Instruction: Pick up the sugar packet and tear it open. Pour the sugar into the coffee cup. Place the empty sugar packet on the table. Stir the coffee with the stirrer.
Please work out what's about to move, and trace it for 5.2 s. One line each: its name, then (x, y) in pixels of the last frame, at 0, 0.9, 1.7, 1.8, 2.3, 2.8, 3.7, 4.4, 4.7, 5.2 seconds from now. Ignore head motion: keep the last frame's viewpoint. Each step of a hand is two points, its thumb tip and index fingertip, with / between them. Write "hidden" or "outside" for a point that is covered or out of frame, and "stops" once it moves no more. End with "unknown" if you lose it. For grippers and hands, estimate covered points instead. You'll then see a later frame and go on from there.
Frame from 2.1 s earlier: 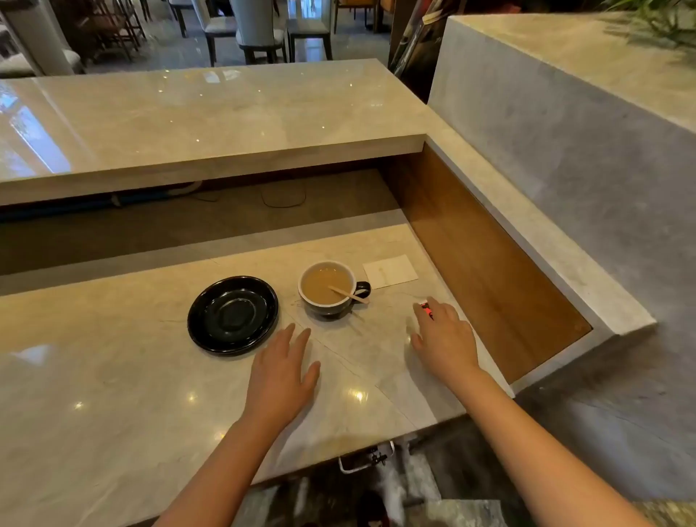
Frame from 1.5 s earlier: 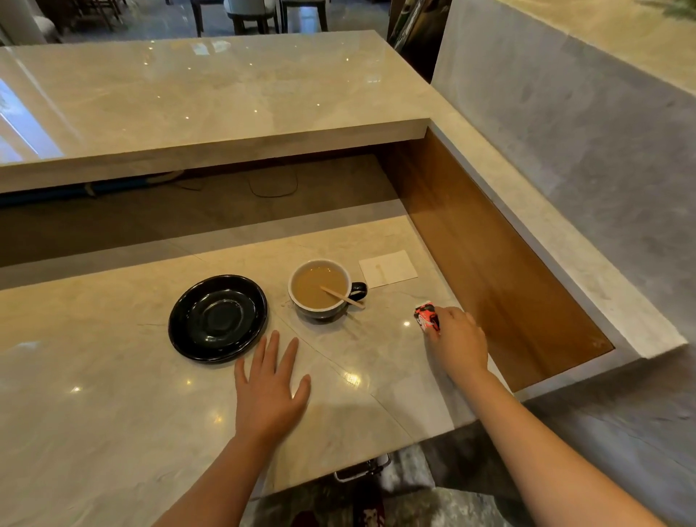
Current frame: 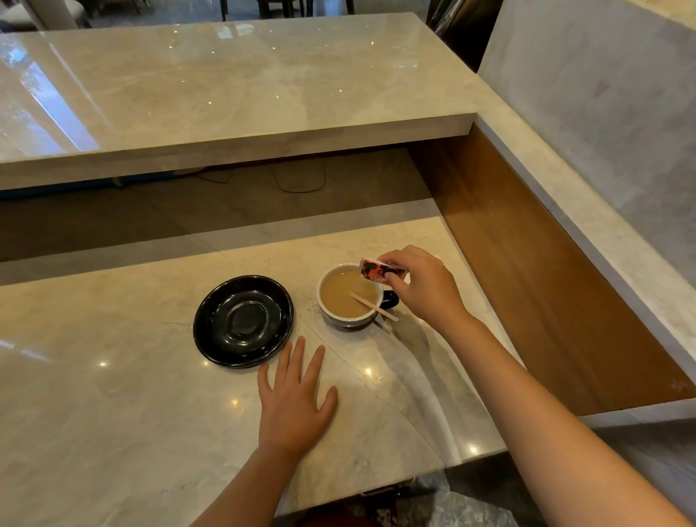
red and black sugar packet: (380, 271) (432, 280) (465, 326) (465, 326) (460, 326) (466, 329) stops
wooden stirrer: (373, 306) (373, 306) (373, 306) (373, 306) (373, 306) (373, 306) (381, 291) (367, 281) (375, 292) (352, 284)
right hand: (388, 271)/(380, 255) (436, 292)/(436, 284) (480, 328)/(478, 318) (478, 328)/(482, 315) (459, 343)/(457, 327) (399, 332)/(400, 300) (396, 286)/(391, 287) (387, 279)/(378, 277) (390, 285)/(383, 286) (368, 277)/(359, 275)

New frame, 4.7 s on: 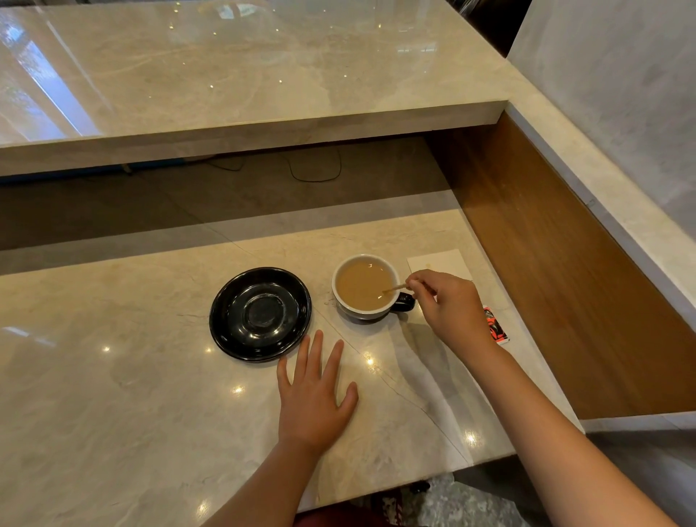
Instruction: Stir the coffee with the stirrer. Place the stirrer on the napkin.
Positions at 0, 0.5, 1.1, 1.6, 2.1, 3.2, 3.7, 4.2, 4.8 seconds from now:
wooden stirrer: (398, 287) (375, 279) (392, 292) (374, 279) (397, 293) (397, 290) (404, 301) (462, 263) (443, 279)
right hand: (415, 281)/(408, 282) (393, 272)/(384, 269) (408, 282)/(402, 287) (393, 276)/(382, 269) (410, 292)/(404, 293) (414, 290)/(405, 288) (437, 289)/(423, 292) (504, 260)/(493, 253) (466, 306)/(456, 294)

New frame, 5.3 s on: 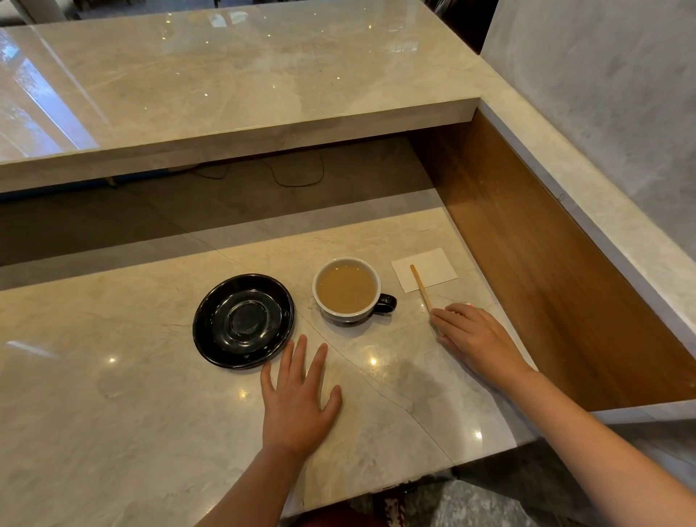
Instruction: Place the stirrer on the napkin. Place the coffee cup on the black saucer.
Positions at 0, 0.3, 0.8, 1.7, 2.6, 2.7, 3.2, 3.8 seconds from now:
black coffee cup with white rim: (347, 291) (347, 291) (347, 291) (328, 291) (229, 309) stops
right hand: (441, 334)/(435, 320) (434, 333)/(432, 323) (332, 313)/(335, 242) (320, 322)/(307, 261) (244, 336)/(199, 284) stops

